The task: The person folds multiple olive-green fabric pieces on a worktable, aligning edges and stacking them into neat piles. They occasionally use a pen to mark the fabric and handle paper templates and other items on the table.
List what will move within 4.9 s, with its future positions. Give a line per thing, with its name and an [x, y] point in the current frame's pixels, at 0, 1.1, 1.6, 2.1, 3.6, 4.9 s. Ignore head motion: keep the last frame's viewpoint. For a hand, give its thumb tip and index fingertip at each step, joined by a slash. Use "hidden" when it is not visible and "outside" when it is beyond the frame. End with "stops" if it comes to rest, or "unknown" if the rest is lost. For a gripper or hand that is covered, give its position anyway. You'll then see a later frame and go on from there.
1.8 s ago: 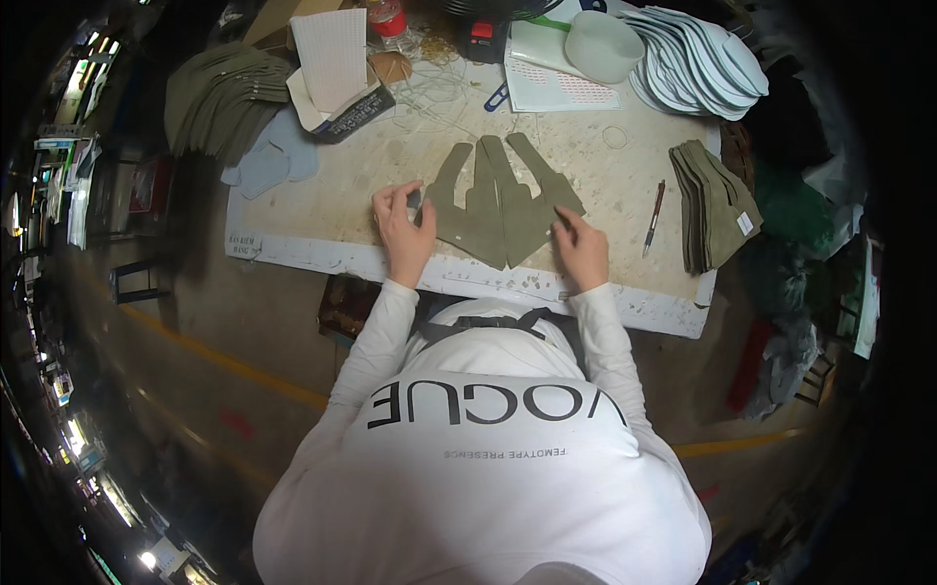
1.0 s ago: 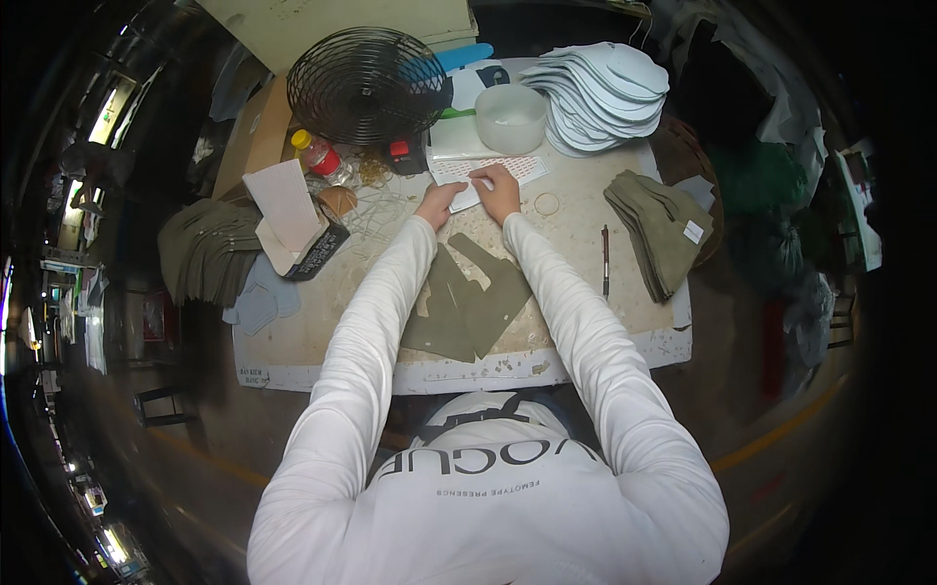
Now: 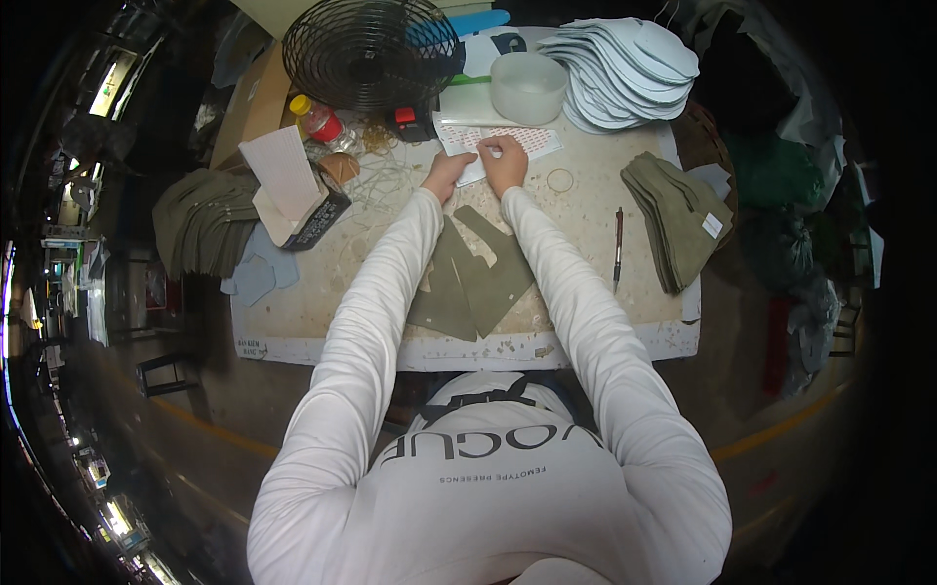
olive-green fabric piece: [448, 288] [449, 294] [450, 292] [450, 294] [423, 270] [517, 228]
olive-green fabric piece: [498, 272] [498, 272] [504, 271] [503, 272] [422, 283] [495, 268]
left hand: [474, 155]/[471, 145] [457, 224]/[446, 233] [453, 226]/[444, 233] [452, 224]/[443, 231] [422, 308]/[416, 293] [408, 202]/[403, 176]
right hand: [478, 148]/[484, 144] [461, 244]/[463, 240] [456, 250]/[462, 238] [455, 248]/[464, 245] [452, 295]/[425, 276] [544, 232]/[501, 203]

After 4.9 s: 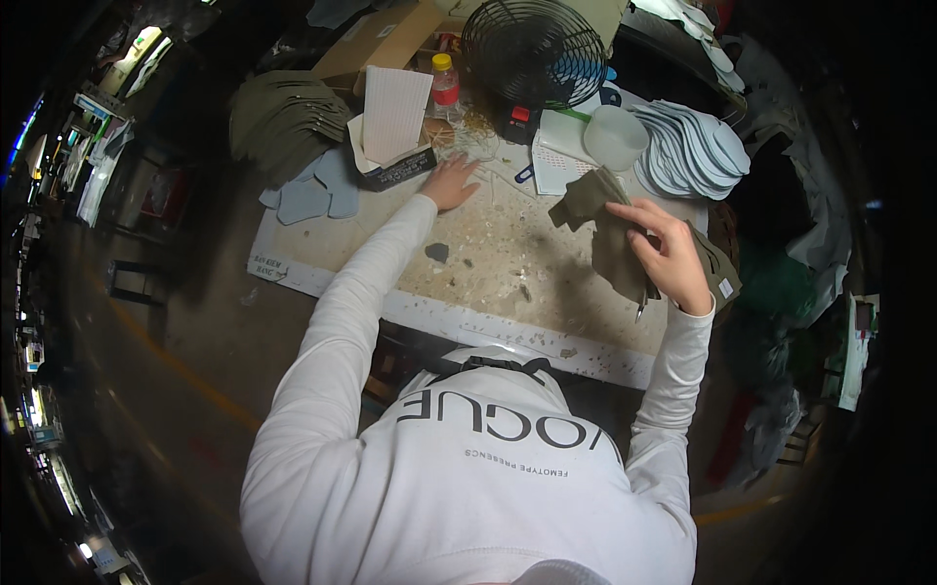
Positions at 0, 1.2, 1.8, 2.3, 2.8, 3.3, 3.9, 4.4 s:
olive-green fabric piece: [612, 227] [504, 246] [504, 246] [504, 246] [504, 246] [504, 246] hidden hidden
bunch of olive-green fabric pieces: hidden [279, 108] [267, 108] [271, 105] [248, 83] [377, 157] [524, 203] [567, 253]
left hand: [482, 188]/[484, 165] [241, 129]/[240, 136] [235, 137]/[241, 146] [231, 134]/[235, 137] [236, 127]/[250, 125] [330, 169]/[360, 144] [476, 196]/[482, 166] [419, 199]/[424, 188]
right hand: [632, 236]/[609, 203] [337, 102]/[325, 93] [244, 118]/[257, 109] [241, 124]/[250, 115] [254, 32]/[263, 16] [428, 163]/[431, 140] [562, 231]/[576, 191] [595, 275]/[592, 246]

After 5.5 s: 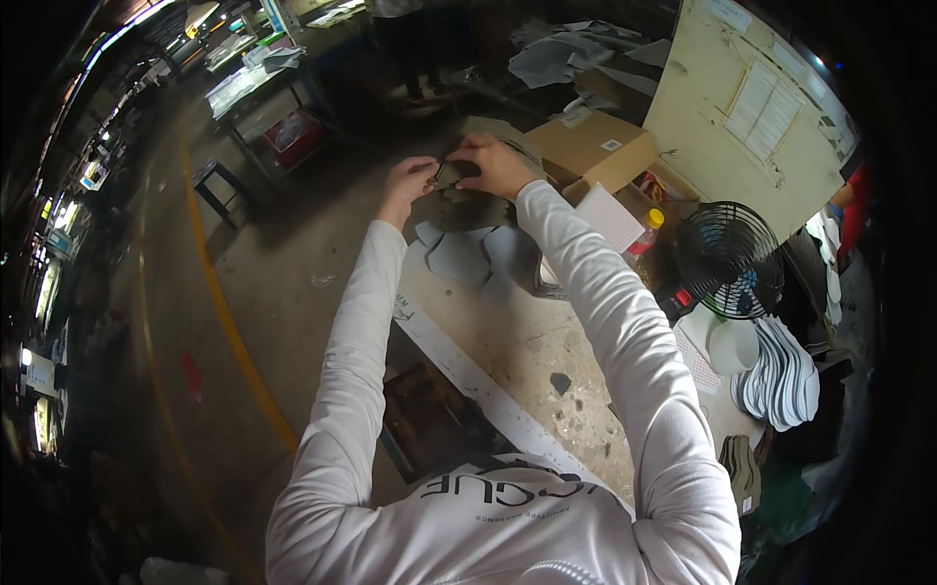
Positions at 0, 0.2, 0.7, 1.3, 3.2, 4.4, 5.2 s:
bunch of olive-green fabric pieces: [486, 158] [473, 152] [483, 149] [489, 152] [649, 425] hidden hidden
bunch of olive-green fabric pieces: hidden hidden hidden hidden hidden [487, 154] [518, 144]
left hand: [436, 162]/[435, 157] [434, 163]/[434, 155] [432, 161]/[432, 148] [433, 159]/[438, 155] [518, 298]/[517, 286] [425, 172]/[427, 180] [514, 178]/[562, 180]
right hand: [460, 176]/[453, 151] [474, 145]/[466, 126] [465, 150]/[468, 145] [451, 173]/[450, 136] [659, 448]/[677, 432] [458, 165]/[458, 152] [564, 119]/[559, 118]

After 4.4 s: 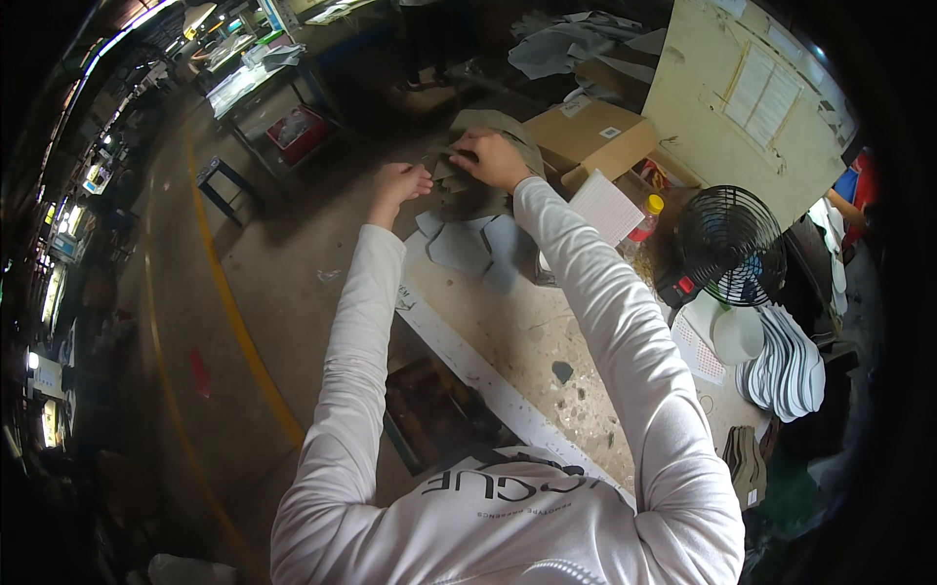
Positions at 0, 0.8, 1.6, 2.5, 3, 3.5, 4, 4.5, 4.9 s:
bunch of olive-green fabric pieces: [485, 149] [513, 138] [658, 385] [653, 418] [656, 413] [632, 406] stops
bunch of olive-green fabric pieces: hidden hidden hidden hidden hidden hidden [481, 143] [484, 143] [484, 122]
left hand: [423, 169]/[426, 177] [508, 171]/[557, 173] [638, 362]/[645, 338] [608, 385]/[614, 381] [585, 345]/[591, 344] [422, 168]/[424, 163] [433, 138]/[430, 130] [418, 150]/[419, 147] [514, 189]/[529, 185]
right hand: [456, 161]/[455, 148] [557, 111]/[552, 111] [670, 424]/[687, 401] [666, 430]/[667, 445] [635, 451]/[684, 424] [671, 378]/[689, 355] [462, 162]/[456, 137] [467, 161]/[456, 146] [502, 85]/[509, 76]

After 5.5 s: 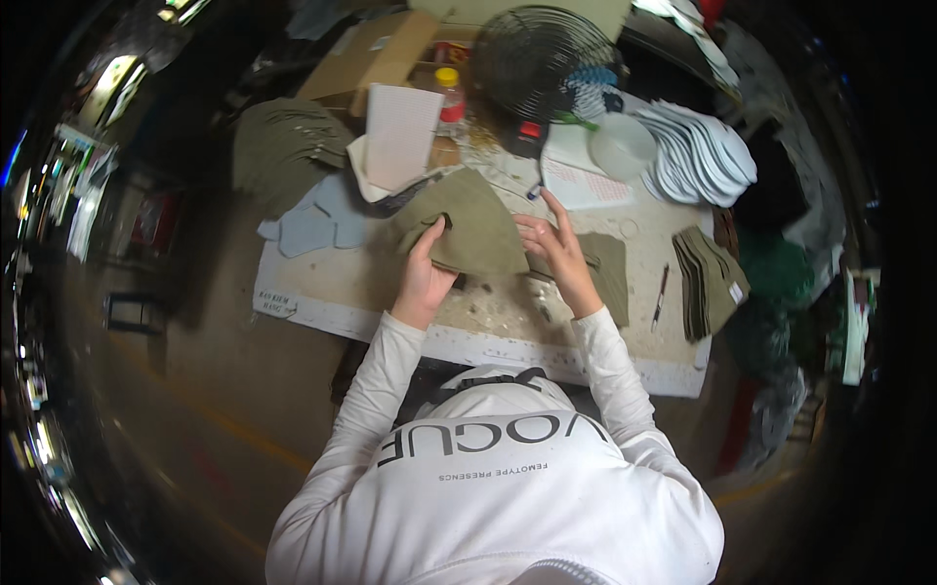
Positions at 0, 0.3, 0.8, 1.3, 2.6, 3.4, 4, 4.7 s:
bunch of olive-green fabric pieces: [468, 222] [556, 258] [589, 268] [598, 263] [598, 263] hidden hidden hidden
bunch of olive-green fabric pieces: hidden hidden hidden hidden [463, 194] [583, 263] [609, 250] [609, 250]
left hand: [439, 219]/[449, 203] [526, 247]/[527, 223] [379, 237]/[377, 224] [230, 194]/[232, 186] [446, 204]/[435, 171] [381, 241]/[379, 225] [249, 195]/[251, 191] [293, 177]/[307, 164]
right hand: [532, 232]/[543, 193] [586, 279]/[584, 254] [621, 286]/[621, 266] [413, 146]/[400, 139] [536, 209]/[548, 168] [619, 290]/[623, 270] [432, 151]/[421, 139] [262, 79]/[281, 81]

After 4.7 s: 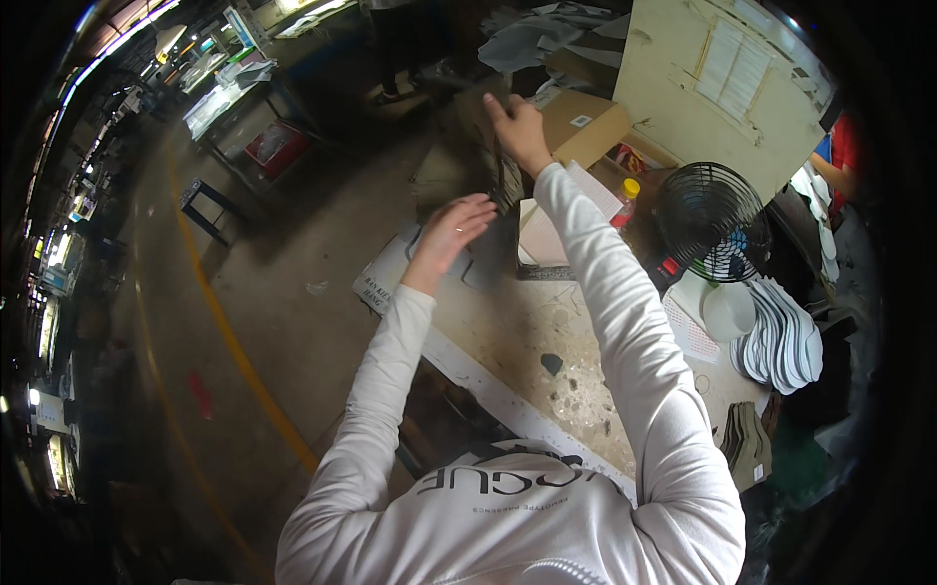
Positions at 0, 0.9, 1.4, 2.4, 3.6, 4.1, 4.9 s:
bunch of olive-green fabric pieces: [477, 132] [674, 372] [668, 407] [629, 392] [629, 392] hidden hidden
bunch of olive-green fabric pieces: hidden hidden hidden [462, 161] [651, 335] [690, 418] [687, 405]
left hand: [470, 202]/[482, 196] [643, 351]/[647, 321] [623, 346]/[626, 330] [424, 145]/[423, 141] [576, 300]/[587, 285] [618, 365]/[619, 348] [402, 160]/[404, 153]
right hand: [485, 98]/[497, 109] [676, 402]/[692, 385] [653, 442]/[689, 419] [561, 246]/[563, 217] [634, 332]/[652, 296] [678, 427]/[684, 410] [632, 385]/[644, 356]

